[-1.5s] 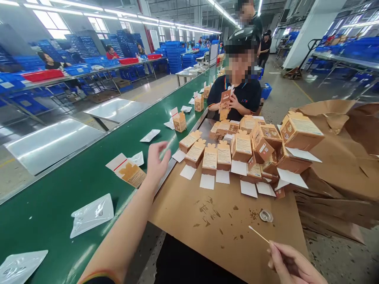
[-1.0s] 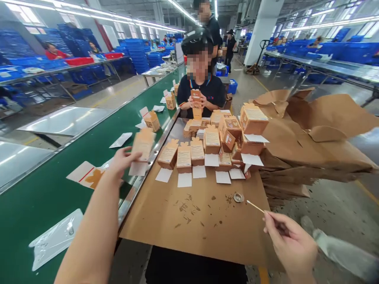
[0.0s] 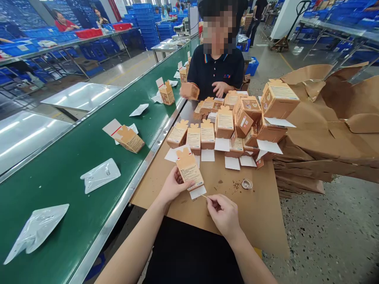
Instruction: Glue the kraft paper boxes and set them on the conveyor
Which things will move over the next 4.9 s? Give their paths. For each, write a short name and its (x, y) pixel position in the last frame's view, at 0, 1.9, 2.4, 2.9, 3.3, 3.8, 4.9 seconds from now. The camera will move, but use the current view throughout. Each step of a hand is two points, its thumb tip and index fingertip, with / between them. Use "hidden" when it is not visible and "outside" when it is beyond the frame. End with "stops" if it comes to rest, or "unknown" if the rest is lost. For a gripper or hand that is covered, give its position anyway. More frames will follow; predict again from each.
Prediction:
cotton swab: (208, 199) hidden (257, 197) (256, 188) (247, 193) (219, 206) (233, 214)
kraft paper box: (189, 170) (176, 101) stops
kraft paper box: hidden (170, 122) (169, 121) (185, 145) (204, 173) (203, 173) (210, 192)
left hand: (196, 182)/(187, 171) (150, 138)/(147, 136) (166, 126)/(162, 123) unknown

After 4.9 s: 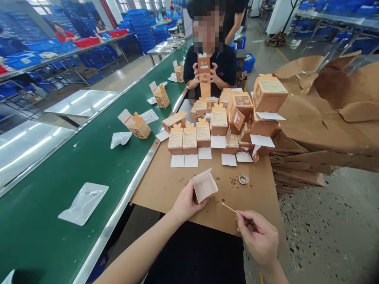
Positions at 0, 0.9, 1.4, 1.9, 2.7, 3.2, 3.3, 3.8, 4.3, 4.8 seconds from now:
cotton swab: (230, 208) (222, 201) (236, 203) (255, 206) (250, 183) (218, 198) (217, 199) (234, 202) stops
kraft paper box: (204, 187) (114, 156) (147, 112) stops
kraft paper box: (175, 121) (175, 121) (175, 121) (152, 112) (192, 170) (201, 167) (202, 167) (206, 177) (208, 182) (106, 177)
left hand: (209, 200)/(203, 183) (131, 164)/(110, 155) (157, 133)/(152, 126) (156, 123)/(143, 118) (186, 179)/(193, 166) (204, 184)/(198, 170) (204, 182)/(198, 169) (208, 196)/(200, 177) (208, 198)/(201, 182) (135, 185)/(117, 180)
right hand: (238, 213)/(235, 218) (228, 205)/(230, 210) unknown

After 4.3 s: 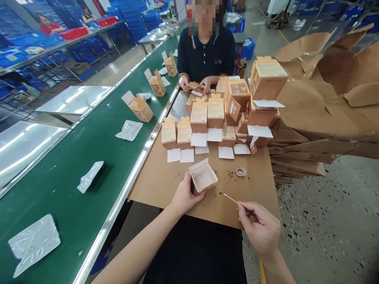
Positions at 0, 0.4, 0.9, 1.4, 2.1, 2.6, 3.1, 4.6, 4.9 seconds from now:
cotton swab: (232, 199) (231, 197) (240, 186) (248, 174) (215, 194) (215, 194) (225, 205) (245, 186) (249, 177)
kraft paper box: (203, 177) (94, 176) (130, 102) stops
kraft paper box: (169, 133) (169, 133) (169, 133) (162, 135) (195, 167) (192, 168) (198, 180) (112, 130) (112, 130)
kraft paper box: (184, 133) (184, 133) (184, 133) (184, 133) (184, 133) (184, 133) (184, 133) (176, 135) (165, 162)
left hand: (206, 193)/(198, 176) (132, 182)/(114, 178) (121, 177)/(106, 174) (160, 140)/(159, 137) (202, 178)/(192, 165) (203, 184)/(192, 167) (205, 194)/(198, 177) (177, 134)/(178, 136) (165, 165)/(168, 159)

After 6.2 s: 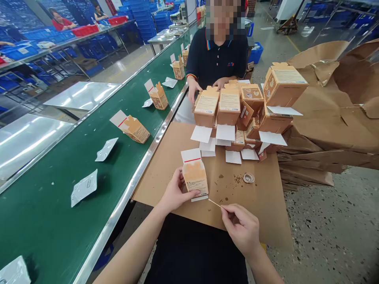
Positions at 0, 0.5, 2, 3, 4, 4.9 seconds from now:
cotton swab: (216, 204) (221, 210) (246, 203) (257, 182) (230, 209) (223, 207)
kraft paper box: (195, 177) (196, 186) (139, 111) stops
kraft paper box: (206, 107) (206, 107) (206, 107) (191, 174) (198, 193) (100, 174)
left hand: (200, 192)/(192, 172) (197, 197)/(194, 179) (173, 115)/(174, 119) (193, 182)/(189, 170) (202, 205)/(193, 184) (125, 175)/(103, 175)
right hand: (224, 208)/(220, 214) (232, 216)/(228, 222) (255, 212)/(251, 216) (265, 187)/(260, 190) (240, 215)/(236, 221) (231, 213)/(231, 217)

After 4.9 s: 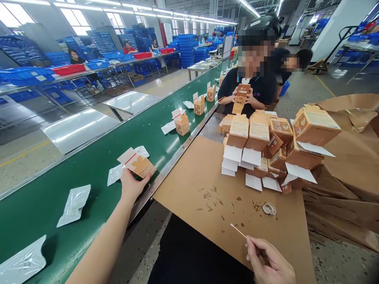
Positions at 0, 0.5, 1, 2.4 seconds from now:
cotton swab: (239, 231) (256, 231) (276, 231) (227, 221)
kraft paper box: (141, 166) (194, 112) stops
kraft paper box: (238, 131) (238, 131) hidden (217, 188)
left hand: (152, 173)/(135, 168) (186, 144)/(184, 143) unknown

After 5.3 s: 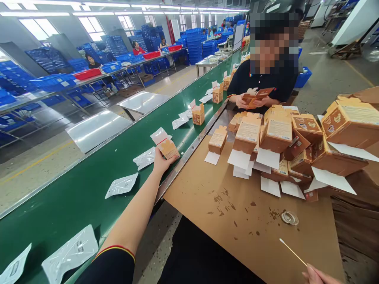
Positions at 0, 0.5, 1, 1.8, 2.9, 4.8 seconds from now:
cotton swab: hidden hidden (296, 247) (302, 226) (267, 240) hidden
kraft paper box: (168, 149) (166, 149) (186, 140) stops
kraft paper box: (217, 140) (217, 140) (217, 140) (224, 190) (228, 198) (139, 177)
left hand: (177, 157)/(164, 149) (176, 158)/(156, 146) (210, 136)/(206, 138) (235, 209)/(226, 187) (233, 214)/(228, 194) (152, 182)/(134, 175)

